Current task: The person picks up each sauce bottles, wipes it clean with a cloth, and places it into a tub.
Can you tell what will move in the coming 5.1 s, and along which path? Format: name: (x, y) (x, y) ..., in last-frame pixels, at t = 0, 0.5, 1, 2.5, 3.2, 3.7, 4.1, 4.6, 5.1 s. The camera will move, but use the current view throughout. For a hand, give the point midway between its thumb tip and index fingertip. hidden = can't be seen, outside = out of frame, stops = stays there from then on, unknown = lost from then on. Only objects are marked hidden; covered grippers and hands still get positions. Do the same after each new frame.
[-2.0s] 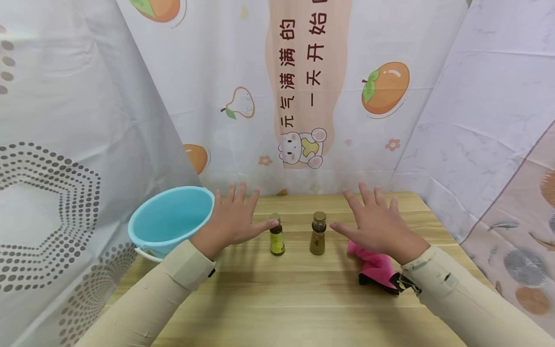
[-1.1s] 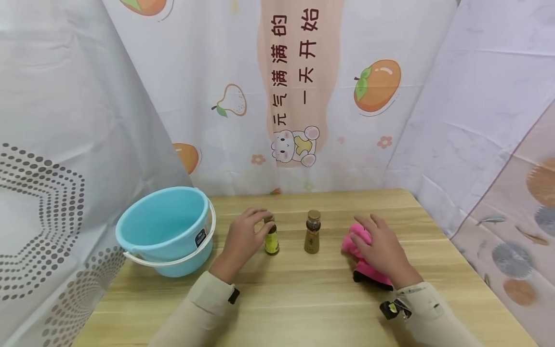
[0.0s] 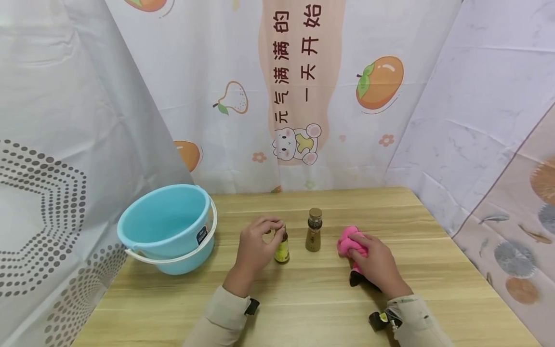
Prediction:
pink and black cloth: (354, 251) (346, 253) (332, 255) (308, 261) (307, 266) (307, 266) (307, 263) (307, 257) (306, 257)
left hand: (282, 229) (284, 230) (287, 232) (289, 233) stops
right hand: (350, 245) (344, 245) (327, 248) (300, 251) (300, 257) (301, 259) (301, 255) (301, 249) (301, 248)

